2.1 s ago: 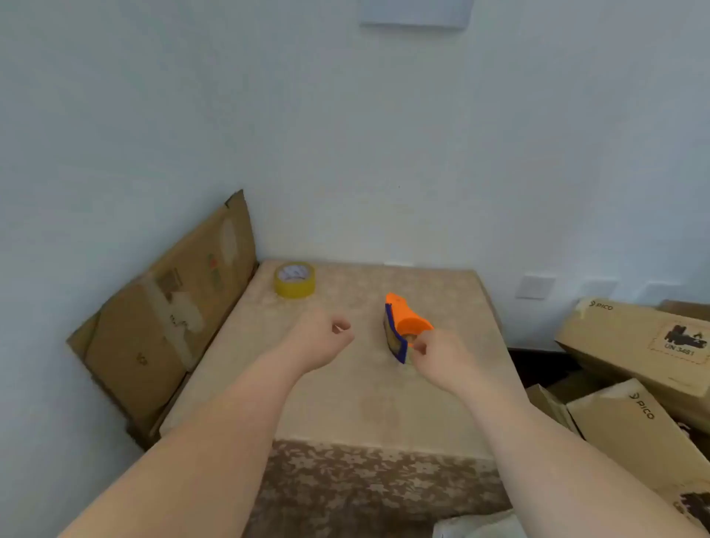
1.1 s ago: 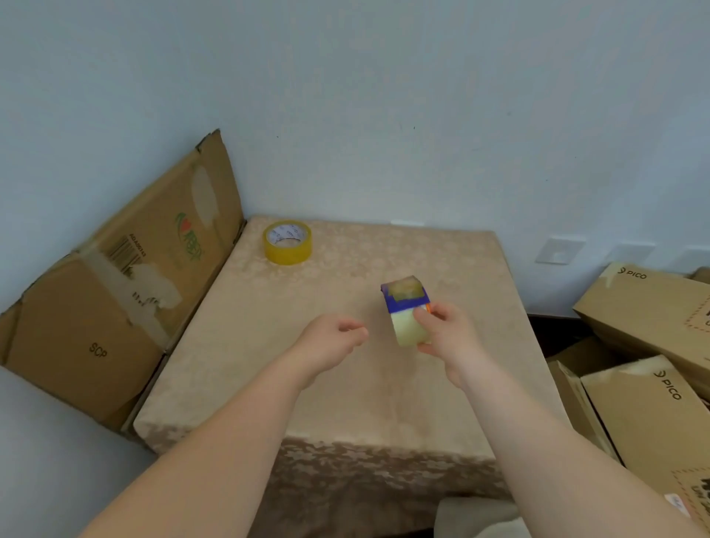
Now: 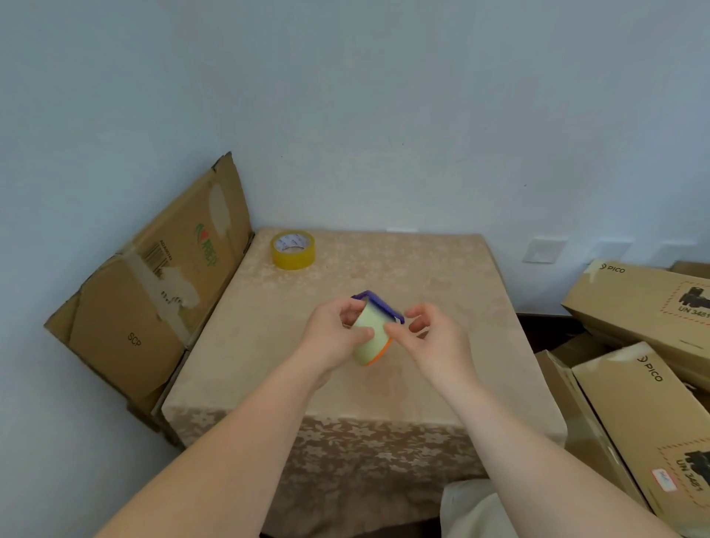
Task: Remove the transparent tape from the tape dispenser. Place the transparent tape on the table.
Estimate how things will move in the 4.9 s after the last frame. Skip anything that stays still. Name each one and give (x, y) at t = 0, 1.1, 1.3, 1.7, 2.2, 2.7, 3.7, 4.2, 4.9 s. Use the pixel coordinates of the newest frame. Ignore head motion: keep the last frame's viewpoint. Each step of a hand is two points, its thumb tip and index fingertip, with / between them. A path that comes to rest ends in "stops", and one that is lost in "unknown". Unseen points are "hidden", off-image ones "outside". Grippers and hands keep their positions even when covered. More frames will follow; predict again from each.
orange and blue tape dispenser: (380, 318) (383, 303) (386, 307) (416, 304) (426, 313) (423, 349) stops
transparent tape roll: (372, 334) (369, 334) (364, 327) (340, 305) (344, 311) (360, 308) (372, 305) (378, 314) (382, 309)
left hand: (373, 333)/(369, 308) (372, 317)/(366, 319) (358, 313)/(356, 318) (322, 297)/(328, 289) (333, 308)/(344, 297) (345, 322)/(353, 302) (367, 323)/(370, 313) (374, 319)/(378, 312) (381, 311)/(384, 305)
right hand: (387, 324)/(403, 318) (384, 311)/(374, 311) (391, 308)/(380, 309) (417, 303)/(416, 302) (442, 329)/(431, 296) (401, 298)/(393, 316) (376, 302)/(375, 297) (376, 294)/(376, 298) (385, 283)/(374, 292)

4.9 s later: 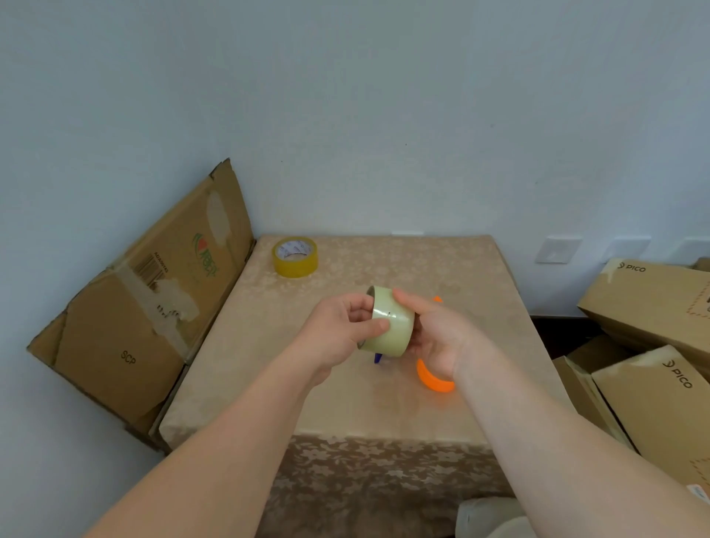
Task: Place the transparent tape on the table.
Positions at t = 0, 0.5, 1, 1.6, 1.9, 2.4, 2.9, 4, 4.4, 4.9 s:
transparent tape roll: (388, 322) (398, 301) (408, 268) (445, 250) (462, 242) stops
yellow tape roll: (295, 256) (295, 256) (295, 256) (295, 256) (295, 256) (295, 256) (295, 255) (356, 311) (348, 320) (345, 344)
left hand: (387, 323)/(390, 316) (401, 299)/(403, 296) (410, 256)/(409, 257) (405, 249)/(411, 247) (400, 252)/(406, 249) (363, 252)/(369, 250) (303, 269)/(306, 254) (351, 320)/(356, 315) (344, 333)/(348, 322) (342, 371)/(343, 356)
right hand: (391, 292)/(379, 302) (405, 265)/(392, 284) (411, 239)/(400, 257) (446, 234)/(448, 251) (461, 251)/(456, 248) (399, 262)/(392, 266) (367, 293)/(363, 287) (362, 290)/(350, 296) (351, 311)/(340, 308) (350, 324)/(337, 331)

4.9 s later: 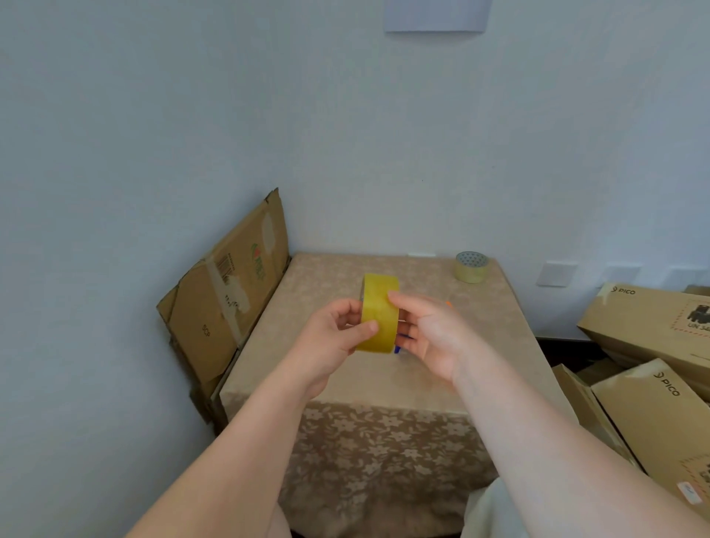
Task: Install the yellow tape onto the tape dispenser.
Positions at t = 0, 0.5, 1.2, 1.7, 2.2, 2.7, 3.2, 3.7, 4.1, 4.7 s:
orange and blue tape dispenser: (447, 310) (447, 310) (440, 330) (439, 335) (403, 303) (397, 305) (403, 285) (404, 282) (392, 303) (415, 297)
yellow tape roll: (379, 313) (379, 318) (369, 346) (372, 352) (387, 346) (388, 343) (396, 317) (393, 314) (389, 330) (404, 315)
left hand: (380, 324)/(381, 312) (381, 329)/(380, 317) (373, 322)/(372, 322) (368, 326)/(372, 334) (373, 315)/(382, 314) (366, 310)/(373, 318) (368, 297)/(392, 309) (368, 302)/(387, 312) (373, 272)/(384, 291) (387, 302)/(381, 319)
right hand: (385, 295)/(376, 299) (392, 311)/(378, 307) (429, 331)/(425, 333) (431, 349)/(428, 339) (392, 338)/(390, 318) (392, 312)/(376, 312) (421, 274)/(394, 282) (460, 269)/(380, 283) (391, 305)/(373, 301) (428, 281)/(411, 284)

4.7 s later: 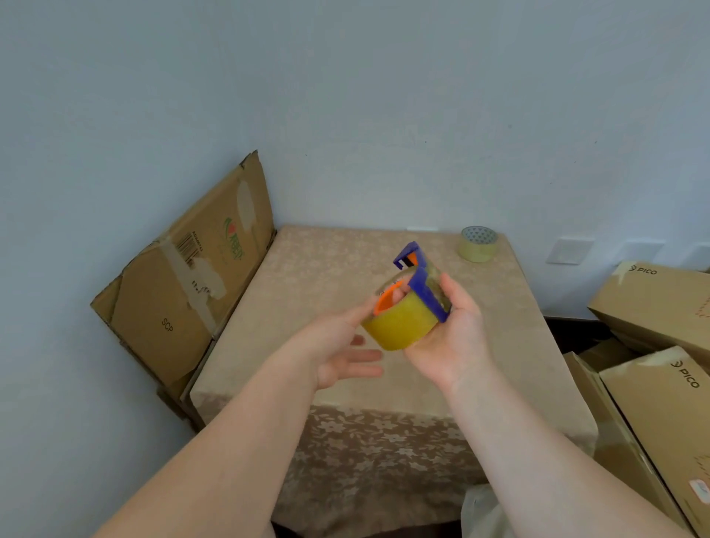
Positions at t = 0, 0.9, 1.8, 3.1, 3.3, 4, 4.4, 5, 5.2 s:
orange and blue tape dispenser: (416, 288) (428, 288) (410, 307) (414, 333) (413, 337) (409, 344) (408, 350) stops
yellow tape roll: (402, 313) (408, 306) (382, 315) (411, 289) (408, 296) (401, 303) (398, 311) stops
left hand: (382, 297)/(374, 313) (382, 292)/(389, 294) (351, 297)/(380, 263) (421, 324)/(399, 238) (411, 295)/(411, 250) (370, 280)/(393, 264) (377, 269)/(396, 259) (374, 267)/(393, 255) (373, 267)/(380, 267)
right hand: (433, 271)/(412, 275) (451, 263)/(418, 265) (403, 376)/(380, 340) (416, 315)/(410, 308) (413, 328)/(409, 316) (408, 336)/(402, 326) (411, 346)/(404, 337) stops

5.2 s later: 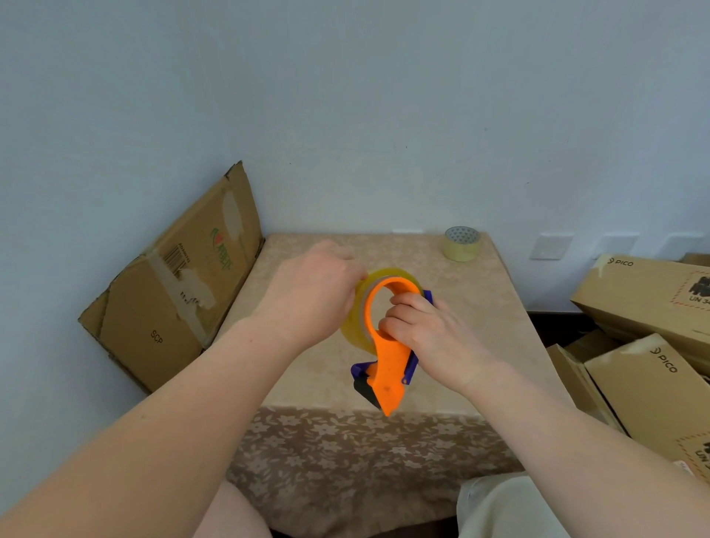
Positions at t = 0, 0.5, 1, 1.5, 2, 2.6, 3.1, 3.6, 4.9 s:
orange and blue tape dispenser: (390, 349) (391, 351) (399, 340) (374, 341) (373, 336) (386, 318) (396, 311) (385, 313) (372, 333)
yellow tape roll: (380, 311) (380, 311) (391, 302) (358, 310) (361, 306) (381, 287) (392, 278) (380, 280) (386, 370)
left hand: (354, 270)/(362, 270) (354, 271)/(355, 280) (340, 310)/(333, 316) (343, 285)/(338, 283) (358, 282)/(356, 288) (359, 276)/(361, 292) (364, 276)/(361, 290) (366, 281)/(363, 294) (298, 280)/(306, 281)
right hand: (395, 347)/(387, 336) (395, 350)/(387, 338) (411, 342)/(396, 330) (388, 383)/(369, 348) (376, 381)/(362, 348) (373, 362)/(370, 330) (373, 345)/(375, 311) (364, 353)/(361, 319) (384, 299)/(370, 329)

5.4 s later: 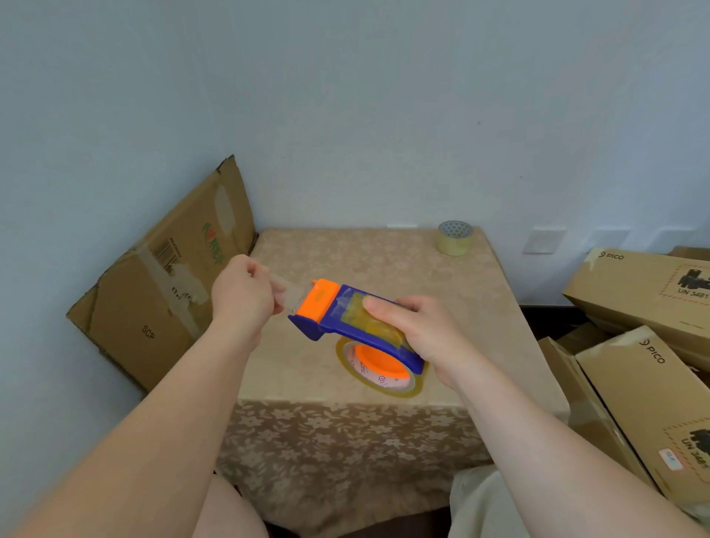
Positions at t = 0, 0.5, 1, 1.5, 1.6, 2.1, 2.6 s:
orange and blue tape dispenser: (359, 326) (370, 318) (381, 277) (358, 269) (365, 266) (372, 261) (373, 268)
yellow tape roll: (380, 357) (395, 353) (375, 307) (342, 282) (349, 275) (363, 276) (368, 282)
left hand: (253, 274)/(268, 276) (326, 265)/(329, 269) (376, 294)/(383, 297) (361, 304)/(362, 293) (359, 300)/(365, 287) (349, 279)/(348, 269) (353, 285)/(346, 280)
right hand: (363, 301)/(372, 325) (368, 301)/(391, 329) (391, 277)/(370, 279) (355, 276)/(366, 285) (358, 279)/(369, 282) (373, 272)/(378, 273) (386, 272)/(391, 269)

